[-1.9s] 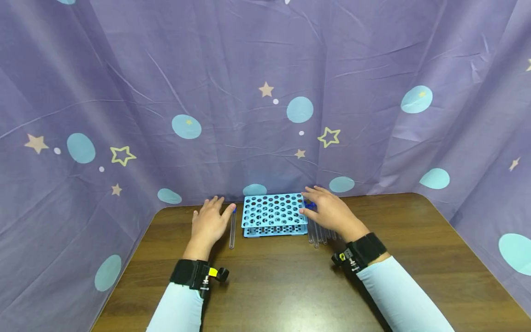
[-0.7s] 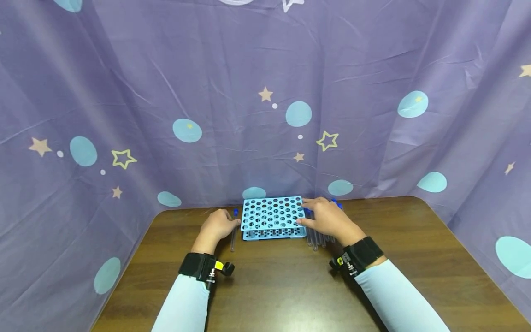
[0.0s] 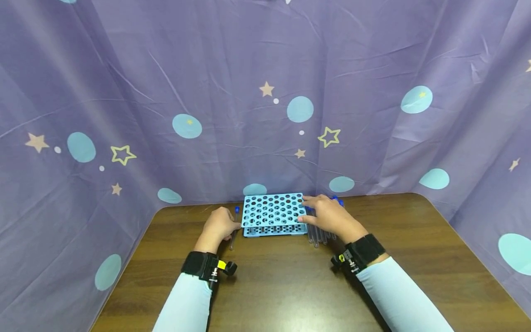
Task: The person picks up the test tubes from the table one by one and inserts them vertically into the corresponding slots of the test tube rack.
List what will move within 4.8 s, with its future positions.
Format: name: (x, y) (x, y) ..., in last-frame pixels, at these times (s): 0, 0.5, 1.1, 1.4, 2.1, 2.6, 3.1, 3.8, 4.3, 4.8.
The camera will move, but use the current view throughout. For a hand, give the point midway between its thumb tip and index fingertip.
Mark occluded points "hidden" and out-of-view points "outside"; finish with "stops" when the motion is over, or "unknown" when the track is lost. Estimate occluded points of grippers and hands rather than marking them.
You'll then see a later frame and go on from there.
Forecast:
clear test tube with blue cap: (234, 229) (234, 228) (233, 221) (230, 219) (230, 206) (229, 199) (228, 194) (225, 189) (226, 187) (234, 184)
left hand: (231, 229) (230, 228) (229, 217) (226, 214) (224, 203) (223, 197) (222, 192) (219, 189) (219, 186) (228, 182)

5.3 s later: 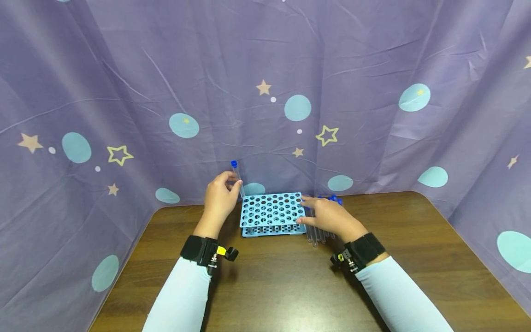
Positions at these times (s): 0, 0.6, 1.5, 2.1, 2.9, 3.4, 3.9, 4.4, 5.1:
clear test tube with blue cap: (239, 180) (243, 183) (244, 189) stops
left hand: (233, 178) (238, 182) (239, 190) (239, 192) (239, 191) (237, 194) (237, 202) (243, 209) (246, 211)

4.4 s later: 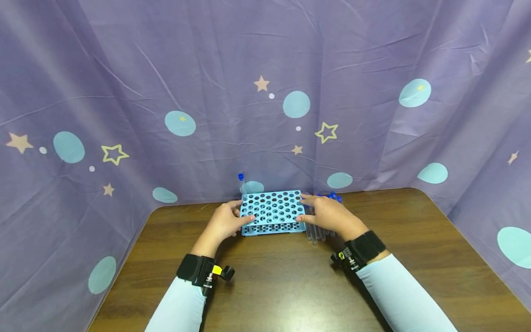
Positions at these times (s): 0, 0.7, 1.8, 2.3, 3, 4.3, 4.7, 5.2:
right hand: (291, 210) (291, 210) (320, 195) (338, 206) (339, 212) (342, 213) stops

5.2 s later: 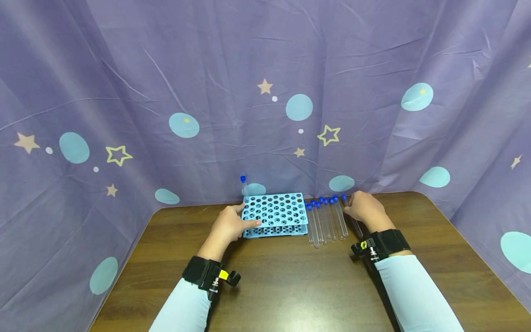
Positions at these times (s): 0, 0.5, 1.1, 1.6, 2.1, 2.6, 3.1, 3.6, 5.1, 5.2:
clear test tube with blue cap: (353, 217) (351, 211) (347, 202) (346, 193) (344, 189) (344, 186) (339, 182) (320, 179) (262, 178) (260, 179)
right hand: (345, 213) (344, 206) (340, 193) (339, 186) (339, 180) (339, 178) (333, 176) (314, 173) (254, 175) (252, 176)

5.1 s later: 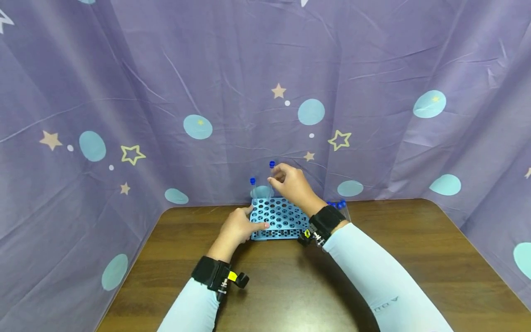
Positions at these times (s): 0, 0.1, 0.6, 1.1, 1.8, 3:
clear test tube with blue cap: (272, 181) (270, 181) (264, 183) (261, 186) stops
right hand: (264, 177) (262, 178) (255, 181) (253, 185) (253, 189) (258, 190)

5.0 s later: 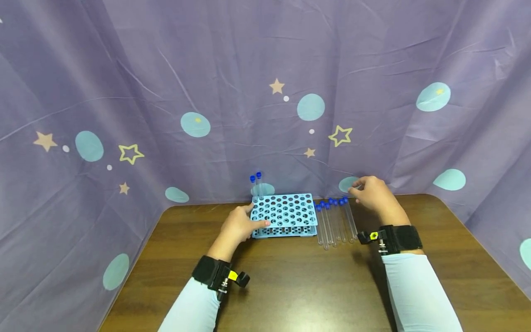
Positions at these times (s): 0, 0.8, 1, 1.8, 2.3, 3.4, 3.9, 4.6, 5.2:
clear test tube with blue cap: (351, 219) (351, 219) (351, 219) (354, 219) (354, 218) (352, 202) (349, 191) (348, 183) (347, 181)
right hand: (344, 189) (347, 207) (345, 209) (344, 214) (344, 214) (344, 195) (343, 183) (342, 176) (343, 176)

